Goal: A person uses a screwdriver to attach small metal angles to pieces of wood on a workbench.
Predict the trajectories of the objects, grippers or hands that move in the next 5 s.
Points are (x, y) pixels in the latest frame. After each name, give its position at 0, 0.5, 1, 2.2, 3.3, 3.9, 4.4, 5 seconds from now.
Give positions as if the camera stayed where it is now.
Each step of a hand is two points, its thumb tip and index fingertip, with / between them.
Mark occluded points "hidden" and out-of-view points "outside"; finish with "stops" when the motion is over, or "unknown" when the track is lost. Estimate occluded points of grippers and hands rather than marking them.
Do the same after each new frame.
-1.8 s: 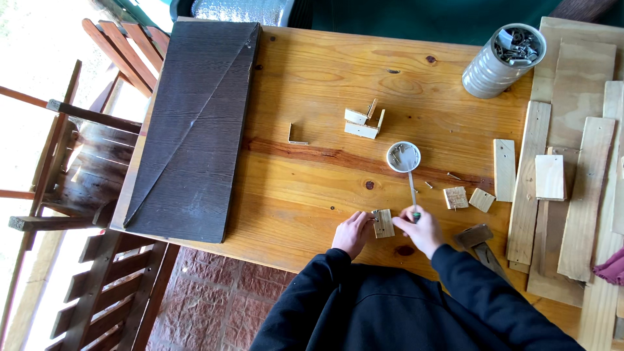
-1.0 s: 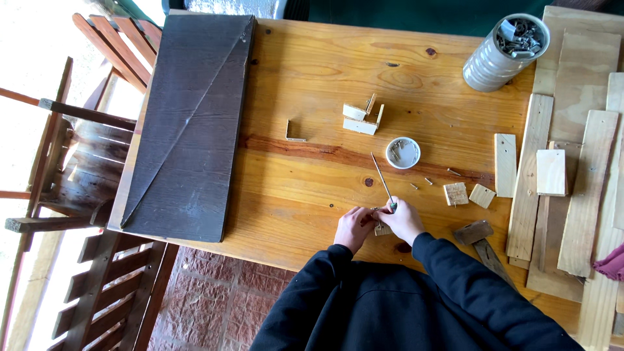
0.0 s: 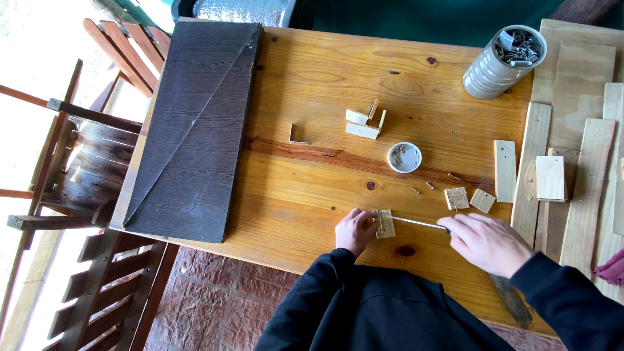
green-handled screwdriver: (429, 225) (391, 220) (372, 219) (369, 225) (418, 216) (397, 197) stops
left hand: (377, 223)/(376, 218) (378, 223)/(376, 219) (379, 223)/(376, 219) (383, 230)/(376, 211) (371, 230)/(370, 228) (384, 236)/(380, 223) (382, 236)/(376, 203) (382, 236)/(378, 210)
right hand: (453, 235)/(443, 224) (423, 220)/(428, 226) (409, 217)/(404, 219) (412, 219)/(411, 222) (440, 228)/(439, 220) (384, 237)/(385, 238) (385, 223)/(387, 220) (378, 222)/(380, 220)

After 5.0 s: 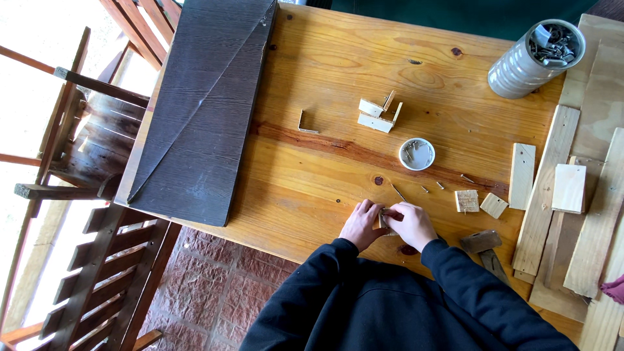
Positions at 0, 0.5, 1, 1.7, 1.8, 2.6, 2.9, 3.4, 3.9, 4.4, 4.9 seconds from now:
left hand: (387, 232)/(386, 206) (381, 220)/(381, 211) (382, 218)/(382, 213) (382, 217)/(381, 213) (382, 217)/(381, 213) (376, 214)/(373, 224) (380, 219)/(379, 237) (414, 276)/(396, 283) (357, 219)/(364, 228) (371, 210)/(383, 202) (383, 208)/(386, 206)

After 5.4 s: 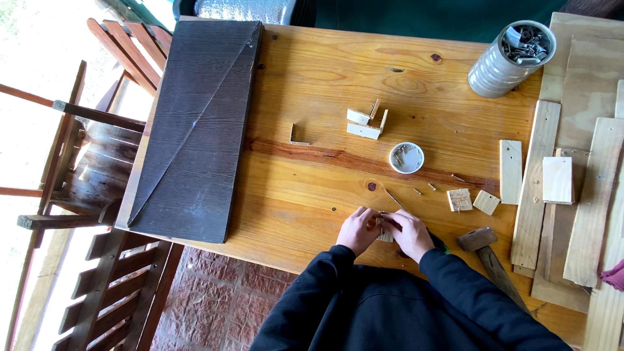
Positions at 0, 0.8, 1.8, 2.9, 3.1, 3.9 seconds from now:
green-handled screwdriver: (400, 205) (400, 205) (412, 218) (393, 239) (381, 240) (365, 236)
right hand: (381, 221)/(380, 217) (389, 218)/(388, 212) (423, 238)/(429, 227) (418, 227)/(420, 230) (411, 225)/(409, 230) (410, 216)/(406, 221)

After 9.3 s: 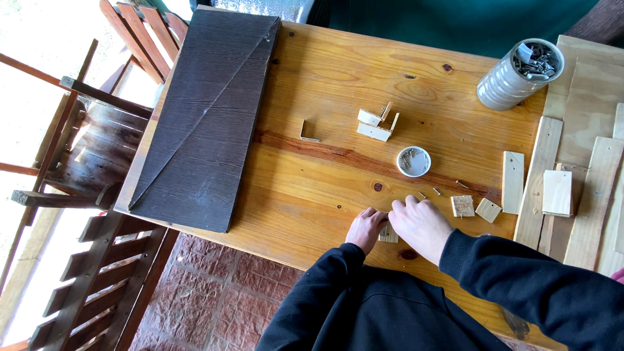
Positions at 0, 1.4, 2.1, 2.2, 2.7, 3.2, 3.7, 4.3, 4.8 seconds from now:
green-handled screwdriver: (388, 217) (445, 231) (422, 235) (420, 234) (402, 201) stops
small metal angle bracket: hidden (385, 225) (384, 225) (384, 225) (384, 225) (399, 228) (382, 226) stops
left hand: (387, 222)/(387, 219) (382, 223)/(381, 222) (371, 218)/(373, 215) (366, 218)/(369, 213) (366, 220)/(367, 215) (365, 224)/(365, 219) (361, 222)/(366, 215) (380, 232)/(382, 223) (381, 232)/(382, 222)
right hand: (407, 216)/(404, 220) (459, 238)/(468, 240) (427, 255)/(436, 249) (426, 254)/(435, 248) (410, 229)/(412, 222) (400, 217)/(400, 215) (384, 216)/(385, 215) (422, 198)/(419, 195) (416, 203)/(417, 194)

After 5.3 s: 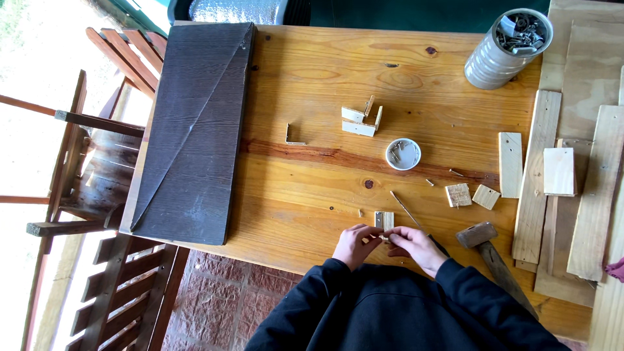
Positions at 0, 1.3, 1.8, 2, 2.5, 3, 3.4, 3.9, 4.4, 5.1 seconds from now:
small metal screw: (384, 237) hidden (373, 217) (376, 216) hidden hidden hidden hidden (381, 213) (379, 215)
left hand: (380, 239)/(382, 231) (372, 235)/(371, 230) (373, 220)/(372, 217) (377, 220)/(376, 217) (379, 222)/(379, 218) (376, 222)/(374, 210) (378, 222)/(381, 211) (380, 222)/(378, 218) stops
right hand: (390, 237)/(384, 235) (380, 216)/(380, 214) (380, 216)/(381, 212) (388, 216)/(386, 212) (386, 222)/(385, 220) (378, 221)/(382, 220) (379, 221)/(381, 220) (380, 220)/(381, 218) (387, 215)/(386, 208) (382, 215)/(382, 213)

